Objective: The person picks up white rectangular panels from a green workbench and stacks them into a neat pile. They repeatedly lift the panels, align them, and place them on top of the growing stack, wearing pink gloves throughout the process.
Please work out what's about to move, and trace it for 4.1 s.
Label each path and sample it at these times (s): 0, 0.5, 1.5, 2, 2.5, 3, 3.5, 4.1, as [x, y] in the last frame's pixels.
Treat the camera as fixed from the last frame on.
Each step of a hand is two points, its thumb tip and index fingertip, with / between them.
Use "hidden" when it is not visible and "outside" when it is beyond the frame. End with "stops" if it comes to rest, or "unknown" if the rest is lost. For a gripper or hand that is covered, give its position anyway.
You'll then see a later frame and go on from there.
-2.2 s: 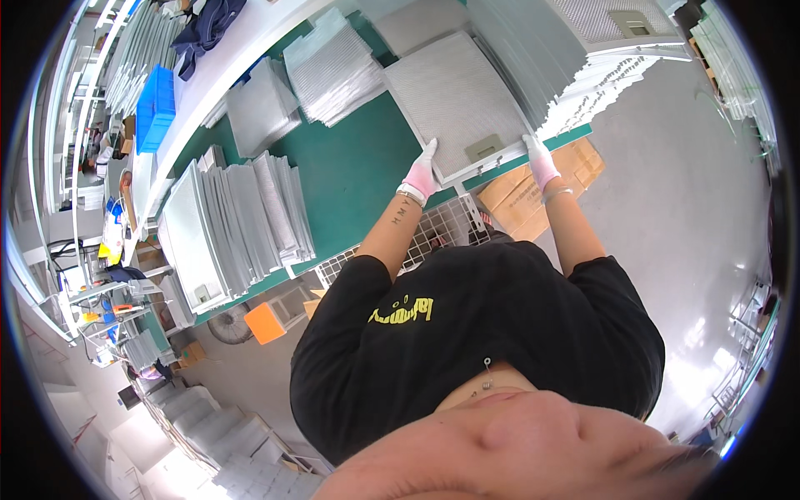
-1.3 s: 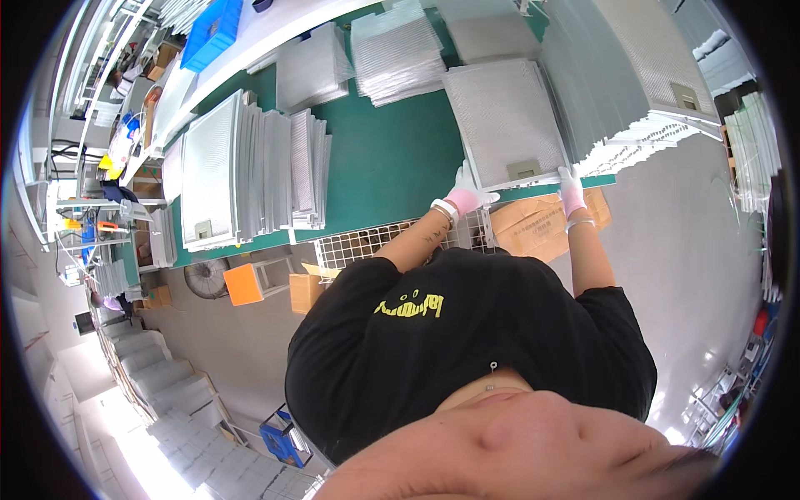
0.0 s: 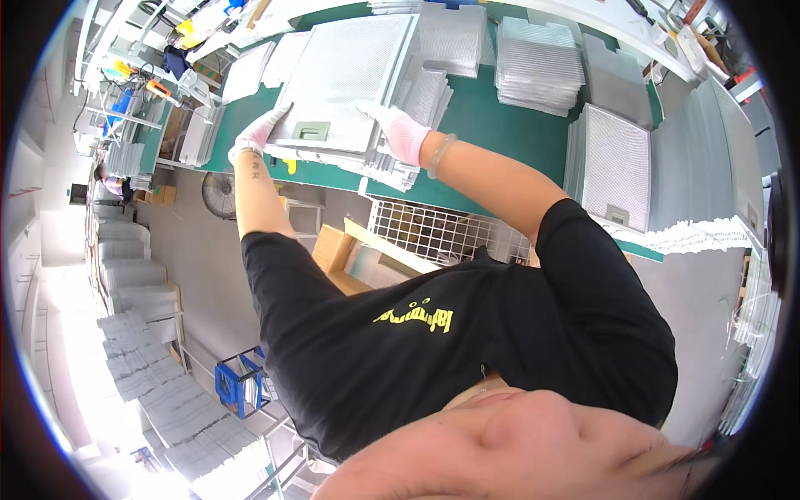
bundle of white mesh panels: [346, 82] [350, 97] [507, 183] [506, 194] [511, 191] stops
left hand: [283, 104]/[290, 113] [283, 142]/[292, 137] [460, 207]/[464, 184] [467, 211]/[449, 152] [463, 195]/[469, 168] [462, 192]/[469, 187] [454, 193]/[464, 183] [469, 188]/[465, 181]
right hand: [364, 106]/[364, 111] [398, 94]/[389, 85] [533, 218]/[534, 203] [531, 220]/[572, 177] [544, 228]/[583, 181] [549, 225]/[551, 214] [535, 248]/[547, 232] [537, 269]/[537, 250]

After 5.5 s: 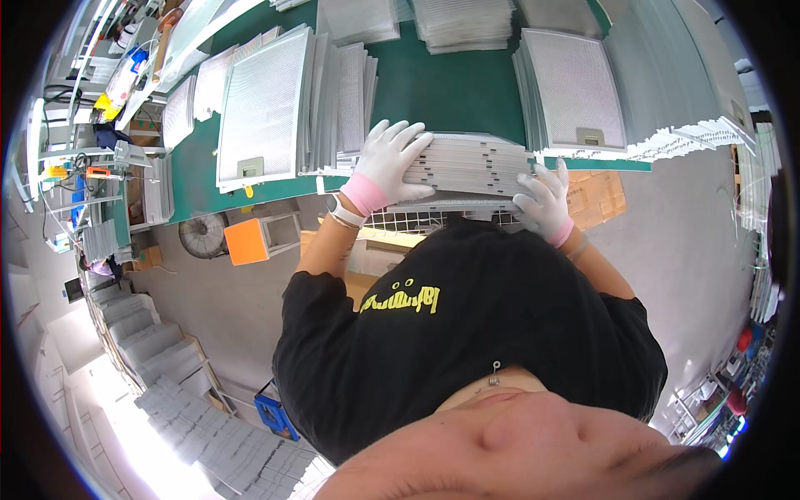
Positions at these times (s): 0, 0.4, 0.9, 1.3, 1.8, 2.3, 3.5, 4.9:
bundle of white mesh panels: [466, 167] [465, 156] [464, 143] [460, 140] [467, 147] [467, 148] [456, 146] [591, 76]
left hand: [425, 187]/[430, 135] [407, 191]/[405, 132] [422, 170]/[383, 114] [420, 167]/[416, 126] [426, 181]/[424, 144] [421, 176]/[424, 158] [418, 171]/[422, 149] [514, 90]/[517, 84]
right hand: [512, 207]/[520, 202] [509, 178]/[541, 147] [505, 154]/[511, 122] [502, 160]/[533, 106] [504, 171]/[532, 110] [504, 170]/[531, 110] [498, 159]/[489, 140] [619, 149]/[620, 146]

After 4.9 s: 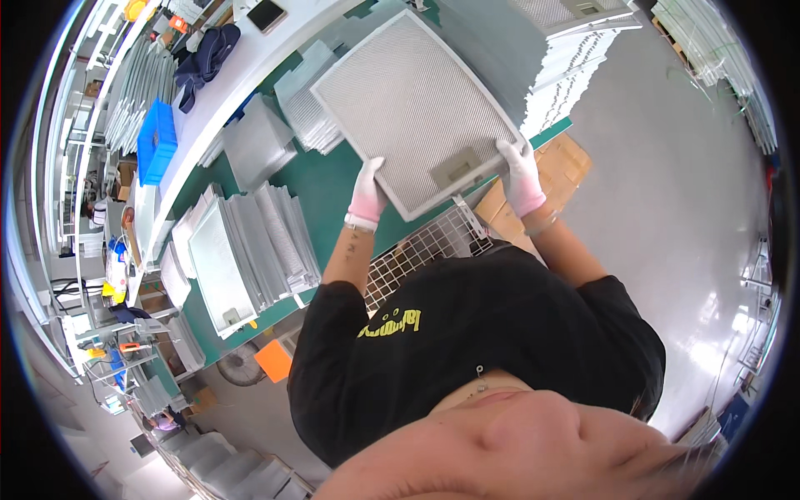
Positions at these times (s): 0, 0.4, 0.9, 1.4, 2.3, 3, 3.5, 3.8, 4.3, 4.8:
bundle of white mesh panels: [416, 112] [436, 102] [439, 102] [439, 103] [422, 104] stops
bundle of white mesh panels: [221, 267] [221, 267] [221, 267] [221, 267] [221, 267] [233, 267] [243, 271] [309, 235] [368, 209] [358, 231]
left hand: [377, 163]/[385, 150] [399, 133]/[406, 129] [404, 131]/[408, 131] [410, 137]/[413, 135] [206, 297]/[192, 302] [232, 295]/[240, 293] [248, 315]/[249, 303] [334, 303]/[311, 279] [353, 251]/[334, 229] [346, 280]/[304, 237]
right hand: [498, 147]/[510, 134] [504, 115]/[513, 112] [514, 123]/[519, 123] [515, 117]/[514, 119] [369, 232]/[366, 230] [257, 253]/[262, 258] [286, 257]/[280, 232] [399, 241]/[375, 203] [415, 199]/[411, 191] [414, 204]/[398, 163]

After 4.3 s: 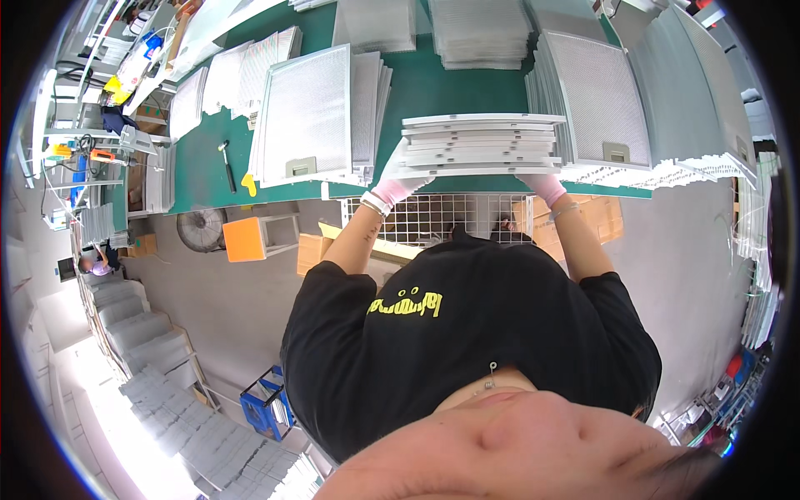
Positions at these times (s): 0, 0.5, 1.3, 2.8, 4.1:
left hand: [435, 174]/[428, 141] [440, 199]/[405, 128] [429, 165]/[424, 149] [396, 147]/[401, 113] [418, 166]/[440, 156]
right hand: [513, 165]/[513, 156] [522, 170]/[548, 127] [535, 174]/[558, 138] [508, 175]/[525, 137] [517, 177]/[540, 132]

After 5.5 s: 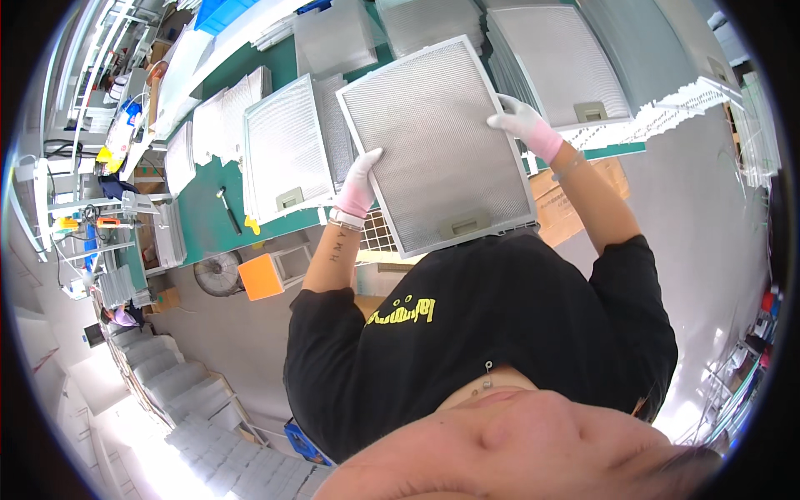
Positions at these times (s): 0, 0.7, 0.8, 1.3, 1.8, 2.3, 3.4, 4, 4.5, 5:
bundle of white mesh panels: [435, 147] [453, 161] [459, 152] [575, 58] [567, 58] [573, 51] stops
bundle of white mesh panels: [286, 147] [286, 147] [286, 147] [286, 147] [286, 147] [286, 147] [295, 148] [337, 151] [454, 192] [457, 161]
left hand: [381, 157]/[390, 149] [386, 181]/[400, 171] [382, 171]/[397, 160] [491, 30]/[501, 33] [504, 40]/[490, 29] [414, 129]/[405, 116] [273, 199]/[282, 195] [352, 242]/[324, 217] [392, 177]/[395, 159] [420, 198]/[376, 141]
right hand: [488, 125]/[489, 99] [561, 189]/[533, 182] [564, 193]/[543, 170] [622, 109]/[629, 116] [607, 107]/[625, 111] [549, 179]/[545, 171] [323, 144]/[341, 129] [427, 174]/[404, 121] [498, 180]/[498, 137] [502, 171]/[505, 129]

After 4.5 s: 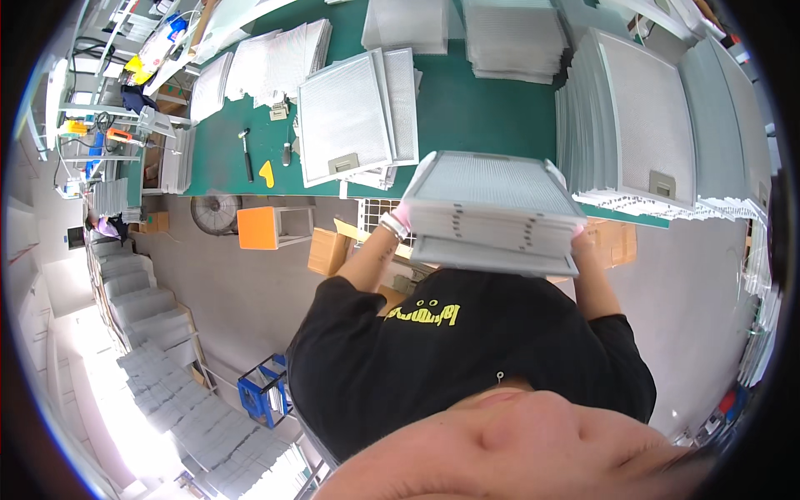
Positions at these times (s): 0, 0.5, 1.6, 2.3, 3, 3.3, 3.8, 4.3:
bundle of white mesh panels: [491, 212] [507, 186] [507, 186] [508, 189] [496, 144] [488, 194] [480, 186] [512, 150]
left hand: [433, 176]/[440, 158] [456, 208]/[430, 136] [461, 207]/[470, 181] [459, 212]/[467, 187] [447, 170]/[447, 152] [430, 181]/[440, 170] [422, 200]/[433, 196] [425, 155]/[454, 151]
right hand: [530, 211]/[546, 172] [538, 205]/[556, 168] [539, 211]/[571, 172] [539, 215]/[571, 173] [534, 186]/[537, 154] [532, 208]/[535, 174] [524, 213]/[537, 178] [654, 229]/[608, 162]

